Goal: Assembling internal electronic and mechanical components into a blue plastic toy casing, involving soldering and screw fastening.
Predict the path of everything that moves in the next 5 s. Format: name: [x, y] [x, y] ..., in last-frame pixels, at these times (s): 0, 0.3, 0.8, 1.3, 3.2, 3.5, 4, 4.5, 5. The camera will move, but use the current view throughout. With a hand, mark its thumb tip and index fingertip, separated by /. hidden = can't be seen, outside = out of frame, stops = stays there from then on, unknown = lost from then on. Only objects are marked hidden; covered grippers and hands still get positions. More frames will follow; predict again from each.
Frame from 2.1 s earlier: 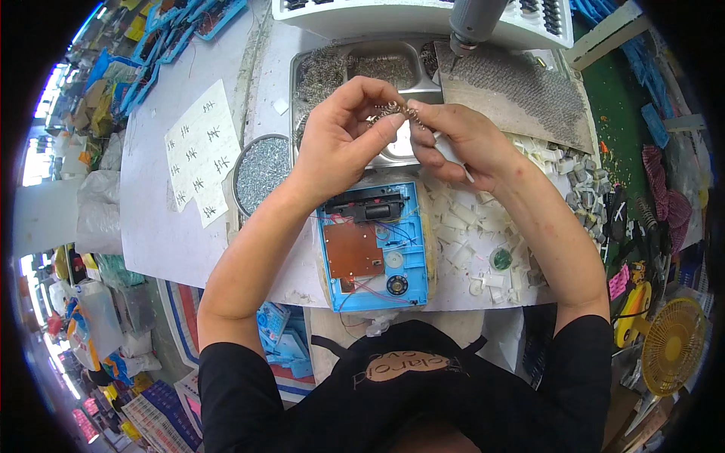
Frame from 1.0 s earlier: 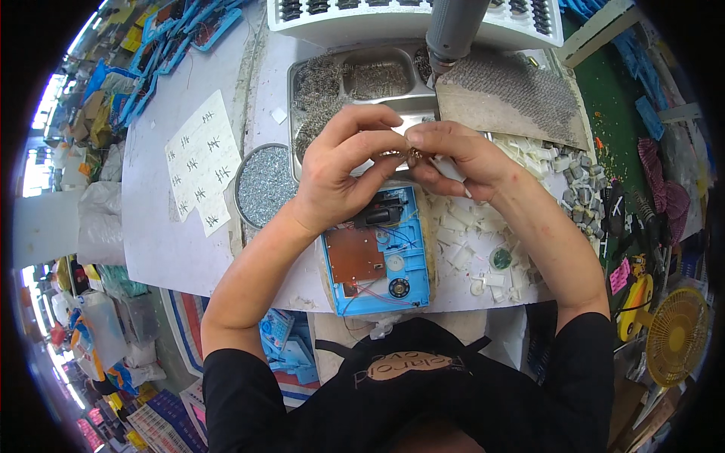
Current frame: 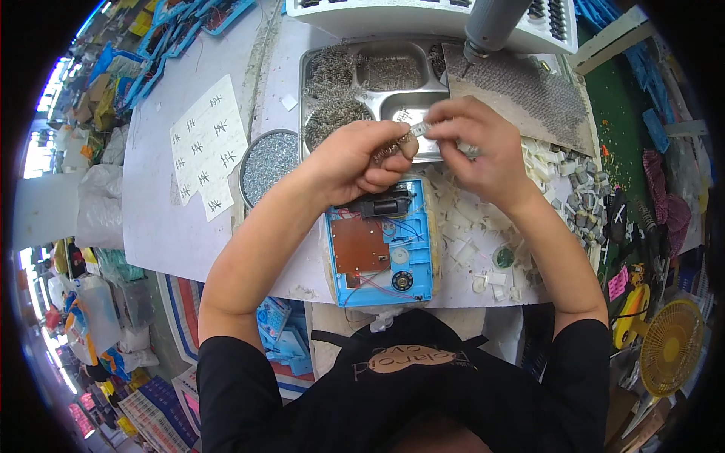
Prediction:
tangled bunch of metal springs: [391, 146] [392, 147] [393, 148] [407, 144] [417, 122] [393, 129] [402, 127] [416, 126] [429, 129]
left hand: [401, 122]/[400, 153] [416, 142]/[403, 154] [403, 129]/[397, 155] [421, 146]/[416, 145] [425, 136]/[417, 144] [401, 115]/[404, 132] [418, 141]/[411, 122] [415, 129]/[416, 141] [413, 107]/[425, 125]
right hand: [437, 137]/[437, 132] [420, 119]/[437, 152] [437, 148]/[438, 138] [418, 127]/[433, 162] [419, 114]/[427, 129] [430, 128]/[436, 130] [410, 123]/[432, 146] [425, 131]/[429, 132] [440, 119]/[441, 113]

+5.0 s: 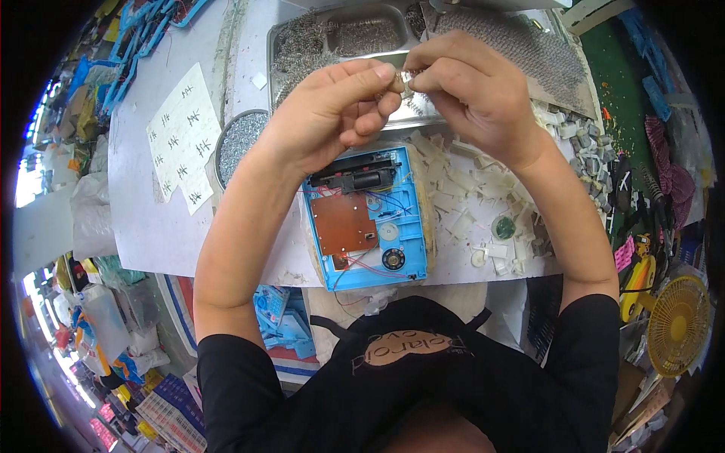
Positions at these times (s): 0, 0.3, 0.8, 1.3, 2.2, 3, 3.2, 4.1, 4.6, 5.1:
left hand: [388, 68]/[404, 87] [408, 91]/[402, 85] [398, 94]/[393, 98] [397, 109]/[392, 111] [393, 88]/[383, 101] [396, 82]/[386, 92] [402, 63]/[378, 113] [402, 76]/[401, 104] [384, 86]/[393, 77] [399, 99]/[403, 93]
right hand: [420, 79]/[419, 70] [401, 64]/[430, 108] [403, 84]/[409, 64] [407, 90]/[406, 112] [410, 95]/[416, 106] [413, 98]/[417, 85] [425, 101]/[423, 92] [437, 87]/[434, 80] [458, 149]/[443, 136] [452, 153]/[450, 147]

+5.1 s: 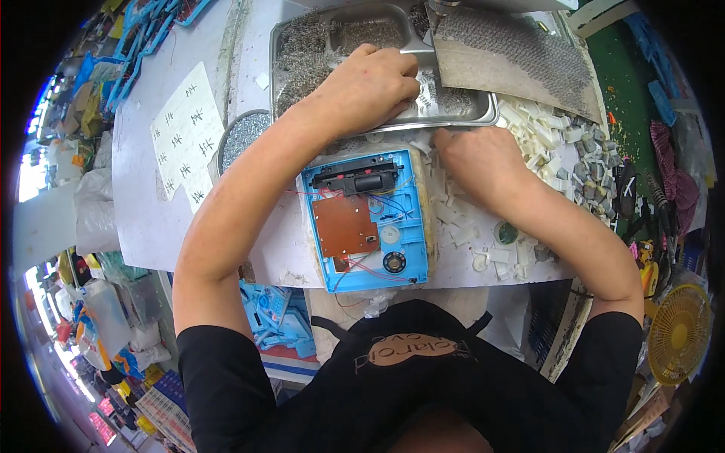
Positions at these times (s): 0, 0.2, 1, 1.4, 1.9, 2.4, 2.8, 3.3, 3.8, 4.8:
tangled bunch of metal springs: hidden hidden hidden hidden hidden hidden hidden [405, 60] [393, 61] [397, 104]
perforated screw holder board: [515, 57] [515, 57] [515, 57] [512, 57] [531, 58] [536, 57] [539, 55] [529, 57] stops
left hand: [402, 100]/[407, 94] [402, 100]/[404, 89] [397, 49]/[382, 96] [414, 82]/[401, 78] [455, 95]/[451, 76] [418, 87]/[420, 69] [406, 85]/[415, 64] [403, 69]/[396, 56] [411, 71]/[409, 63] [403, 84]/[400, 111]
right hand: [455, 155]/[454, 149] [462, 151]/[464, 141] [423, 83]/[424, 72] [493, 79]/[482, 55] [501, 92]/[504, 85] [494, 87]/[497, 81] [489, 87]/[492, 83] [420, 46]/[426, 75] [417, 60]/[425, 91] [439, 102]/[443, 91]

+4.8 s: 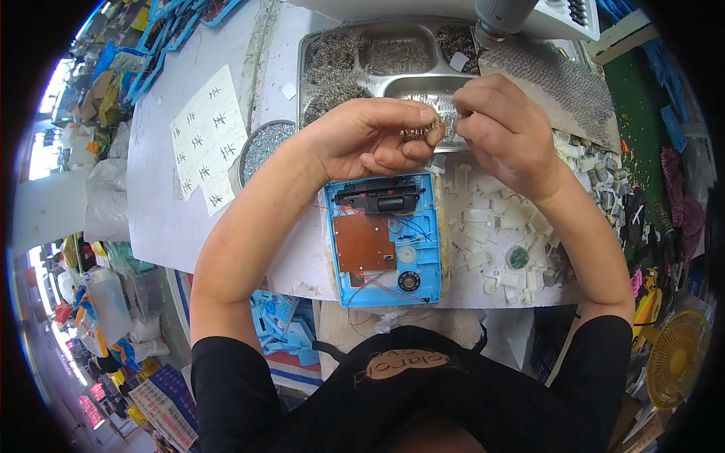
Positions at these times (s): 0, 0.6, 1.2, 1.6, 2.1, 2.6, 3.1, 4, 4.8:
tangled bunch of metal springs: [424, 129] [434, 138] [434, 93] [437, 105] [438, 100] [440, 105] [443, 129] [434, 118] [436, 124]
left hand: [430, 110]/[426, 136] [442, 120]/[443, 140] [430, 88]/[428, 79] [437, 112]/[438, 114] [434, 104]/[435, 108] [438, 109]/[440, 115] [437, 119]/[442, 127] [436, 131]/[432, 130] [449, 132]/[434, 122]
right hand: [463, 130]/[469, 120] [442, 100]/[456, 94] [438, 111]/[444, 120] [451, 102]/[454, 107] [442, 94]/[451, 115] [449, 97]/[459, 126] [457, 108]/[460, 111] [450, 114]/[454, 114] [442, 106]/[452, 137]

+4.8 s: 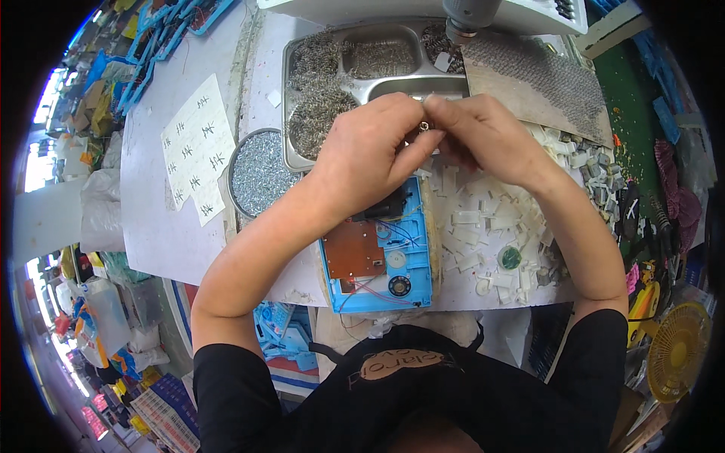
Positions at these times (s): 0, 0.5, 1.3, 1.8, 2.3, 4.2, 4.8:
tangled bunch of metal springs: [423, 127] [433, 123] [434, 117] [424, 113] [404, 116] hidden [423, 103]
left hand: [435, 134]/[420, 124] [432, 128]/[431, 145] [421, 119]/[427, 144] [418, 113]/[425, 138] [402, 103]/[398, 129] [427, 98]/[425, 93] [414, 105]/[414, 93]
right hand: [427, 108]/[439, 139] [437, 114]/[449, 122] [442, 111]/[443, 124] [443, 91]/[446, 134] [442, 121]/[435, 108] [476, 113]/[474, 99] [433, 95]/[442, 121]

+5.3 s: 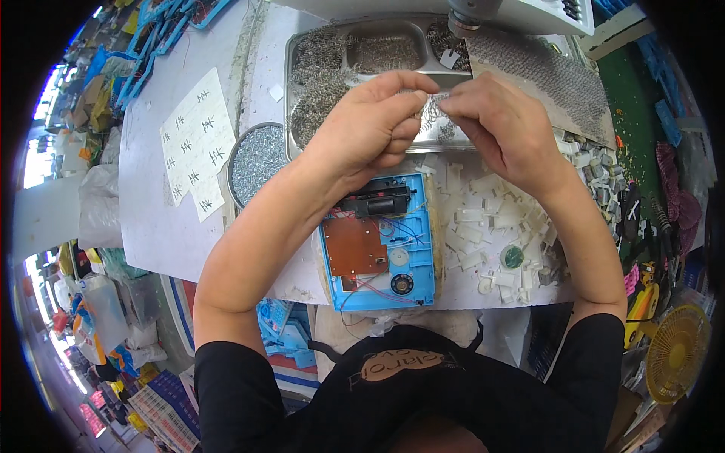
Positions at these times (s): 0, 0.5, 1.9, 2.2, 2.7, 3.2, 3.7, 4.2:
white plastic lever piece: [411, 118] [411, 118] hidden hidden [441, 115] [489, 245] [428, 320] [478, 272]
left hand: [429, 93]/[440, 91] [416, 61]/[409, 98] [424, 99]/[399, 110] [397, 96]/[381, 92] [439, 121]/[432, 103] [395, 244]/[400, 214] [388, 300]/[391, 291] [412, 244]/[410, 232]
right hand: [453, 116]/[451, 103] [458, 98]/[447, 78] [474, 110]/[460, 99] [428, 103]/[423, 99] [459, 115]/[457, 93] [503, 255]/[510, 225] [443, 328]/[443, 315] [490, 283]/[487, 255]

